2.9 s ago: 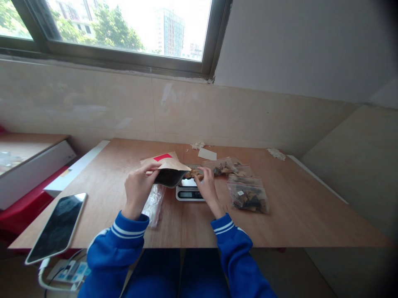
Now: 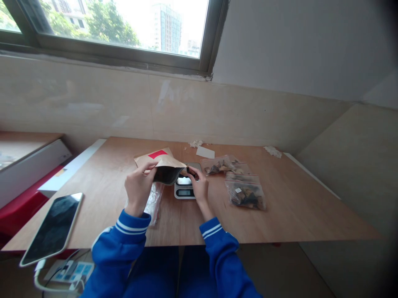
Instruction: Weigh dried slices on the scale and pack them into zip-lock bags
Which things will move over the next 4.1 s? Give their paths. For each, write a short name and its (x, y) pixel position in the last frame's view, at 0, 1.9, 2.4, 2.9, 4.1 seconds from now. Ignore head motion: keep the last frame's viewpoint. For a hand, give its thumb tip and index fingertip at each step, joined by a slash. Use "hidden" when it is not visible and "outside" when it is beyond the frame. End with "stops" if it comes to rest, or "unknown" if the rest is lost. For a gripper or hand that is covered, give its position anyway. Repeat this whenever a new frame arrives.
brown kraft paper pouch with red label: (160, 164) (157, 164) (156, 163) (152, 157) (159, 161)
left hand: (154, 167)/(157, 163) (153, 175)/(155, 171) (145, 166)/(146, 162) (141, 149)/(143, 144) (148, 155)/(147, 156)
right hand: (190, 173)/(189, 168) (157, 178)/(151, 174) (189, 187)/(186, 180) (204, 185)/(198, 182) (207, 197)/(198, 192)

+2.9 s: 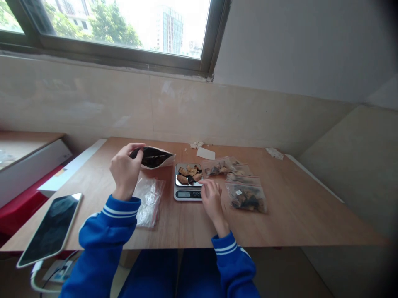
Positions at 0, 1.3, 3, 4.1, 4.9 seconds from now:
brown kraft paper pouch with red label: (152, 157) (159, 162) (161, 168) hidden (150, 146)
left hand: (141, 149)/(143, 145) (148, 156)/(147, 156) (156, 181)/(157, 181) unknown
right hand: (204, 187)/(199, 184) (207, 199)/(198, 194) (154, 178)/(151, 172) (193, 182)/(190, 181) (210, 185)/(214, 183)

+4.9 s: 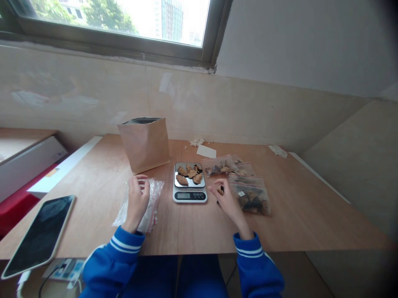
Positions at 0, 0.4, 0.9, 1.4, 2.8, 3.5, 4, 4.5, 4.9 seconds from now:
small dark dried slice: hidden (196, 174) (214, 182) (220, 203) hidden hidden (221, 200) (221, 199) (217, 199)
dark brown oblong dried slice: hidden hidden hidden hidden (192, 174) (193, 171) (212, 175) (213, 185) (213, 185)
left hand: (147, 181)/(146, 178) (151, 195)/(152, 193) (152, 195)/(154, 194) (158, 201)/(155, 207) (155, 205)/(155, 210) stops
right hand: (211, 186)/(215, 184) (193, 176)/(195, 172) (212, 181)/(208, 179) (219, 204)/(215, 200) (196, 166)/(195, 163) (192, 171)/(194, 169) (209, 174)/(212, 174) (219, 196)/(217, 189) (217, 201)/(213, 195)

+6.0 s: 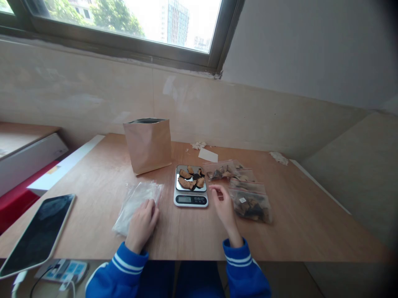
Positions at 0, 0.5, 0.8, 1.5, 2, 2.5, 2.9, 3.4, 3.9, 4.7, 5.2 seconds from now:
clear zip-lock bag: (143, 204) (167, 212) (180, 220) (168, 191) (169, 188) (170, 189) stops
rounded tan dried slice: (200, 182) (200, 182) (200, 182) (200, 182) (201, 184) (207, 181) (181, 172) hidden hidden hidden hidden
long tan dried slice: (183, 182) (183, 182) (183, 182) (183, 182) (183, 182) (183, 182) (183, 182) (183, 182) (183, 182) (183, 184) (194, 182)
left hand: (157, 206)/(156, 212) (170, 215)/(172, 224) (173, 214)/(173, 227) (163, 176)/(160, 187) (163, 179)/(160, 190) (163, 180)/(159, 192) (163, 180)/(161, 193) (163, 181)/(162, 193) stops
right hand: (211, 188)/(208, 188) (173, 221)/(168, 215) (191, 215)/(185, 221) (206, 197)/(202, 186) (202, 193)/(197, 185) (209, 182)/(204, 178) (186, 169)/(184, 164) (204, 209)/(196, 203) (186, 180)/(183, 173) (187, 191)/(181, 182) (190, 181)/(189, 175)

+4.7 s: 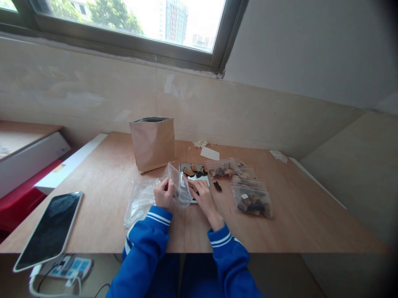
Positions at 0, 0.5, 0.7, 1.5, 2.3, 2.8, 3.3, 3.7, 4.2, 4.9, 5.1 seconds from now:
clear zip-lock bag: (178, 186) (178, 186) (177, 187) (178, 187) (178, 188) (179, 189) (177, 187) (177, 185) (174, 182) (197, 189) (199, 193)
small dark dried slice: (199, 174) hidden hidden hidden (190, 168) hidden hidden hidden hidden hidden hidden
long tan dried slice: (188, 181) (200, 179) (185, 176) hidden hidden hidden hidden hidden hidden hidden hidden
left hand: (172, 179)/(170, 192) (172, 180)/(170, 192) (172, 180)/(171, 192) (171, 180)/(171, 191) (171, 180)/(171, 192) (172, 180)/(172, 191) (170, 178)/(171, 191) (167, 177)/(167, 189) (164, 178)/(165, 189) (174, 185)/(172, 178) (180, 187)/(182, 183)
right hand: (192, 187)/(186, 179) (196, 178)/(194, 172) (187, 172)/(184, 165) (188, 168)/(184, 162) (192, 170)/(188, 168) (180, 169)/(178, 166) (189, 158)/(183, 159) (202, 172)/(197, 170) (199, 175)/(194, 174) (217, 182)/(206, 185) (215, 185)/(203, 183)

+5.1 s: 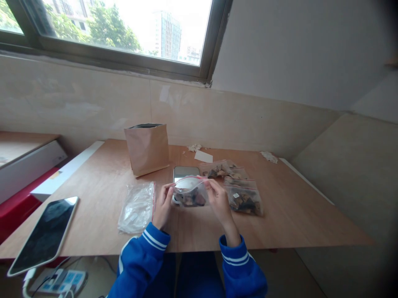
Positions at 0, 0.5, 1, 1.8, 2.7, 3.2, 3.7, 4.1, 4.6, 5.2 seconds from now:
clear zip-lock bag: (190, 192) (189, 199) (187, 202) (187, 204) (189, 202) (189, 203) (190, 203) (189, 204) (189, 204) (187, 207)
left hand: (172, 187)/(175, 184) (175, 190)/(177, 190) (178, 197)/(180, 193) (172, 190)/(172, 192) (175, 192)/(174, 191) (177, 193)/(174, 193) (177, 193)/(175, 193) (180, 196)/(179, 195) (179, 196)/(177, 195) (182, 198)/(181, 197)
right hand: (202, 182)/(193, 182) (209, 189)/(201, 187) (202, 194)/(196, 190) (208, 193)/(204, 192) (208, 193)/(204, 191) (208, 193)/(205, 192) (209, 193)/(205, 192) (204, 193)/(201, 192) (204, 194)/(201, 193) (197, 198)/(194, 197)

